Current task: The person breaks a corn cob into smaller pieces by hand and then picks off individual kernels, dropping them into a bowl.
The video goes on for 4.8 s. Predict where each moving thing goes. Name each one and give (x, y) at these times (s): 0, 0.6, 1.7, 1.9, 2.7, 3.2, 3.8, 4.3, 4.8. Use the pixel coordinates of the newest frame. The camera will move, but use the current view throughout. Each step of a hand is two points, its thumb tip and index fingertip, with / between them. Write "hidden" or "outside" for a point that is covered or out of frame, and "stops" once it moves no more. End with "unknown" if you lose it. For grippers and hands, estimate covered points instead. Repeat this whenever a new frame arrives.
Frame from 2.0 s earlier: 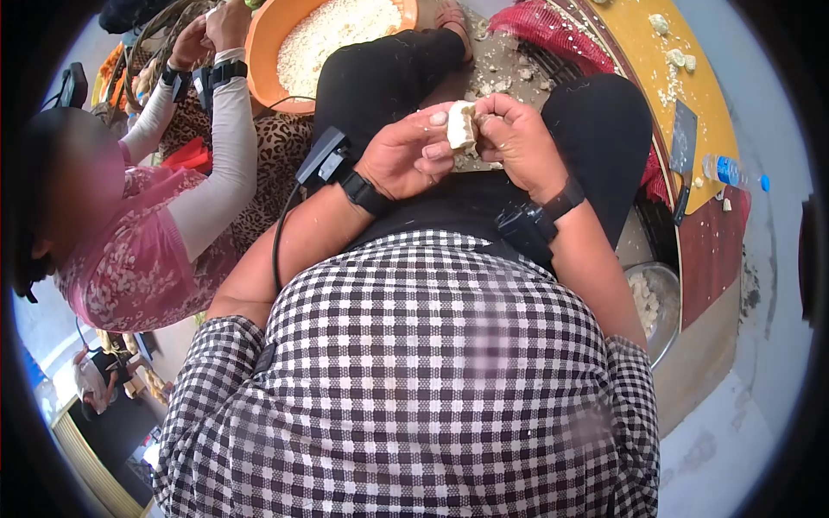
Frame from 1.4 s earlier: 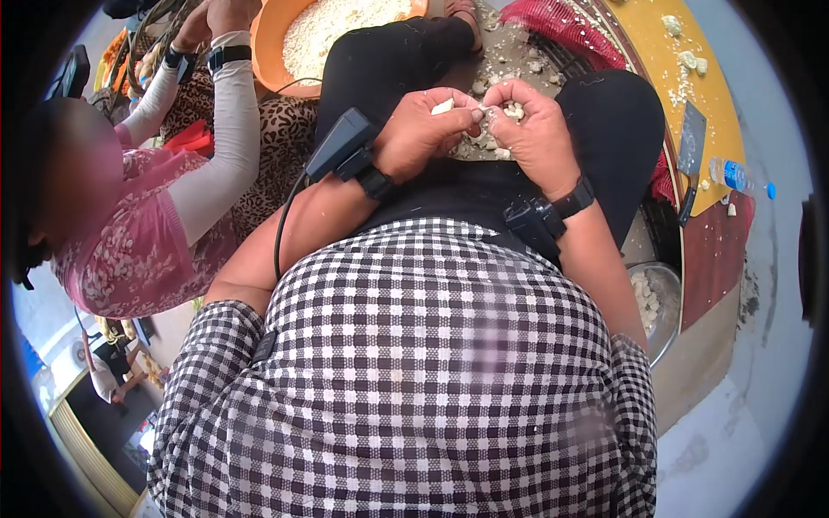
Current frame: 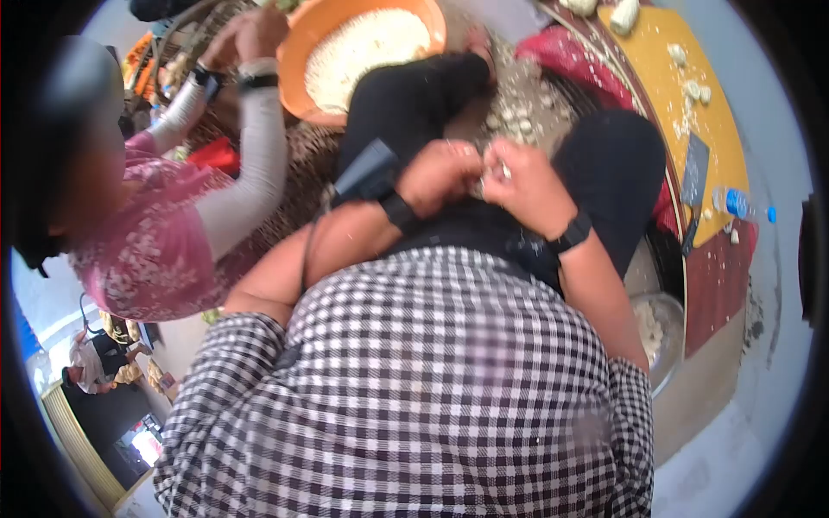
small white corn cob piece: hidden (444, 181) hidden hidden (449, 146) (475, 139) (481, 145) (479, 150) (480, 139)
left hand: (481, 163)/(479, 174) (455, 155)/(460, 162) (439, 144)/(432, 150) (440, 153)/(430, 164) (475, 168)/(477, 144) (483, 158)/(492, 120) (481, 148)/(485, 128) (484, 139)/(496, 126) (474, 139)/(486, 116)
right hand: (490, 179)/(498, 170) (460, 164)/(468, 157) (446, 149)/(446, 136) (447, 159)/(452, 152) (496, 116)/(496, 124) (500, 131)/(492, 132) (515, 132)/(510, 129) (527, 127)/(517, 121) (513, 134)/(507, 137)

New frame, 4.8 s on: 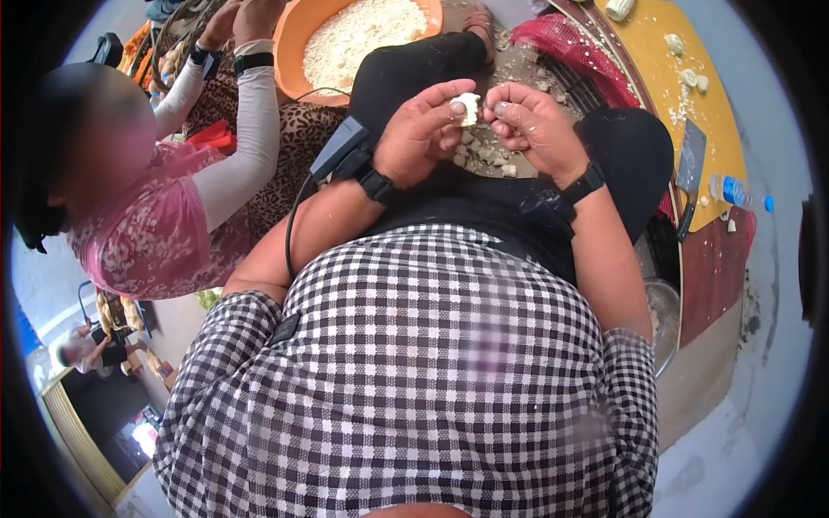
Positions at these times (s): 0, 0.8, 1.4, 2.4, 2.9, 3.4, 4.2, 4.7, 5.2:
small white corn cob piece: (466, 109) (464, 102) (451, 95) (453, 108) (453, 118) (463, 136) (455, 143) (457, 128) (458, 123)
handful of white corn kernels: hidden hidden (498, 105) (509, 108) (505, 123) (503, 123) (501, 124) (500, 126) (500, 108)
left hand: (460, 108)/(473, 88) (463, 101)/(472, 88) (442, 93)/(452, 87) (476, 110)/(474, 112) (473, 125)/(469, 127) (473, 122)/(470, 128) (461, 125)/(468, 130) (463, 111)/(464, 116) (467, 104)/(469, 108)
right hand: (498, 104)/(492, 107) (490, 103)/(482, 107) (508, 95)/(502, 109) (487, 111)/(483, 110) (482, 126)/(481, 125) (490, 117)/(483, 120) (478, 124)/(469, 122) (490, 108)/(484, 108) (481, 107)/(478, 105)

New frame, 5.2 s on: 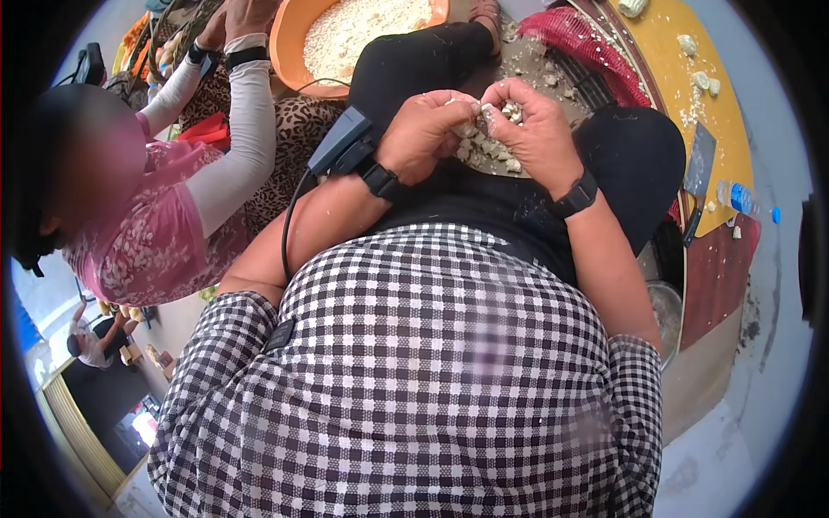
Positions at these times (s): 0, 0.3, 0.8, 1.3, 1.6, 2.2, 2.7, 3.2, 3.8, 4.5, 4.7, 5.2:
small white corn cob piece: (466, 127) (457, 103) (473, 99) (473, 87) (476, 91) (462, 93) (474, 103) (477, 101) (476, 99) (472, 100) (472, 101) (464, 132)
handful of white corn kernels: (512, 113) (512, 107) (526, 98) (521, 99) (518, 99) (513, 100) (527, 112) (520, 115) (511, 118) (510, 111) (509, 109) (502, 139)
left hand: (476, 107)/(478, 110) (486, 107)/(484, 108) (469, 70)/(488, 82) (474, 84)/(491, 76) (475, 85)/(484, 74) (461, 88)/(470, 77) (464, 97)/(480, 80) (474, 104)/(481, 81) (466, 98)/(481, 80) (455, 93)/(477, 80) (453, 93)/(477, 82) (452, 133)/(473, 112)
right hand: (492, 111)/(489, 109) (491, 109)/(492, 109) (524, 80)/(523, 84) (490, 88)/(488, 92) (502, 89)/(491, 89) (522, 92)/(505, 88) (528, 87)/(516, 90) (505, 96)/(491, 98) (504, 91)/(493, 97) (494, 98)/(486, 101) (493, 105)/(489, 105) (491, 143)/(485, 133)

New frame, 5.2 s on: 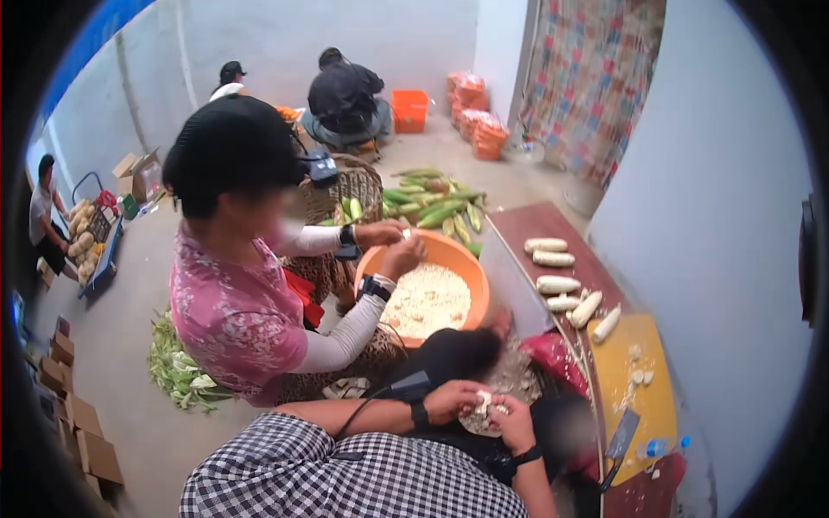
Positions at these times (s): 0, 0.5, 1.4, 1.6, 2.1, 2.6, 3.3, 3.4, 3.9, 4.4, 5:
small white corn cob piece: (482, 401) (478, 411) (469, 402) (467, 398) stops
handful of white corn kernels: (497, 411) hidden hidden hidden hidden hidden hidden hidden (481, 398) hidden hidden
left hand: (481, 400)/(492, 394) (477, 413)/(488, 405) (470, 403)/(477, 396) (465, 398)/(473, 392) (465, 379)/(472, 375) (465, 392)/(471, 383) stops
right hand: (491, 411)/(490, 405) (487, 414)/(486, 413) (474, 408)/(472, 407) (469, 404)/(467, 403) (478, 387)/(476, 393) (476, 390)/(470, 391) stops

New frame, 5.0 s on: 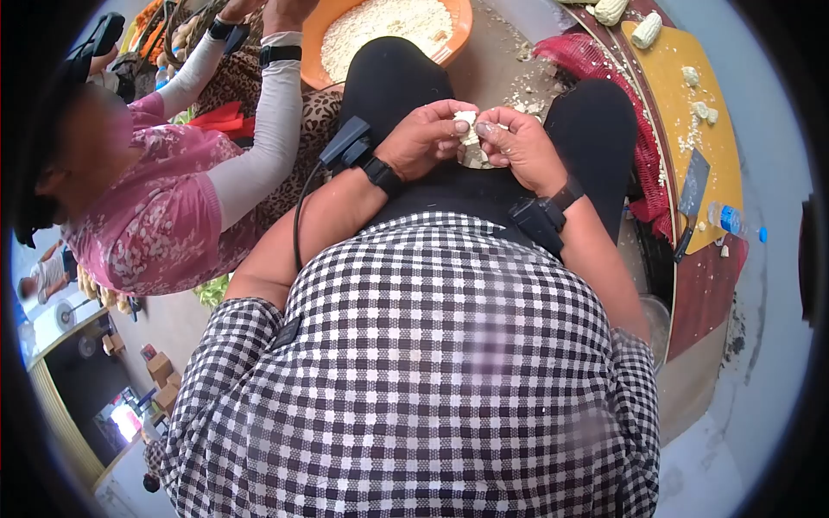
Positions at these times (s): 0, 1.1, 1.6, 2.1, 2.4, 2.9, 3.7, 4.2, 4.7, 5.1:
left hand: (465, 123)/(475, 110) (467, 134)/(477, 115) (469, 130)/(478, 114) (472, 130)/(479, 112) (468, 128)/(479, 112) (463, 121)/(477, 107) (479, 138)/(488, 121) (473, 130)/(484, 113) (474, 132)/(486, 119) (464, 123)/(480, 110)

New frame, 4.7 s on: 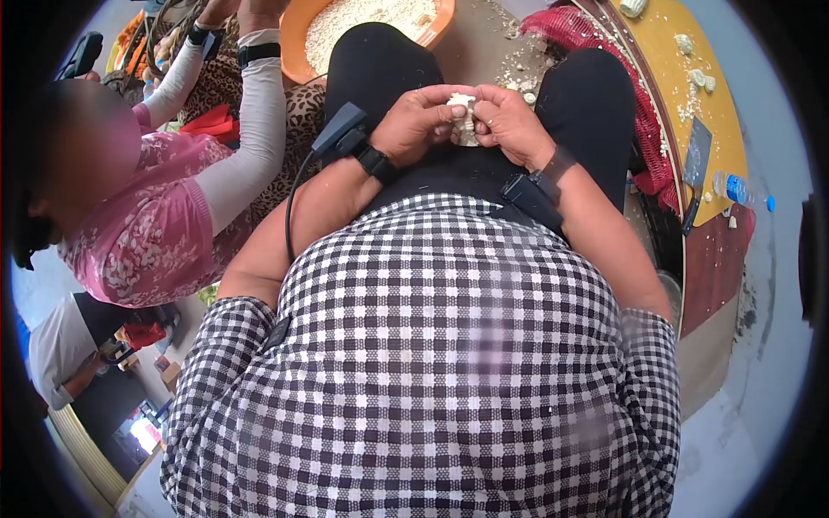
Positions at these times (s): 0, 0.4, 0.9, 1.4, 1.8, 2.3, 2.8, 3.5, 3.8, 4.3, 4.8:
handful of white corn kernels: (487, 122) (486, 122) (485, 103) (486, 105) (487, 107) (487, 130) (489, 129) (490, 107) (489, 123) (494, 102) (496, 107)

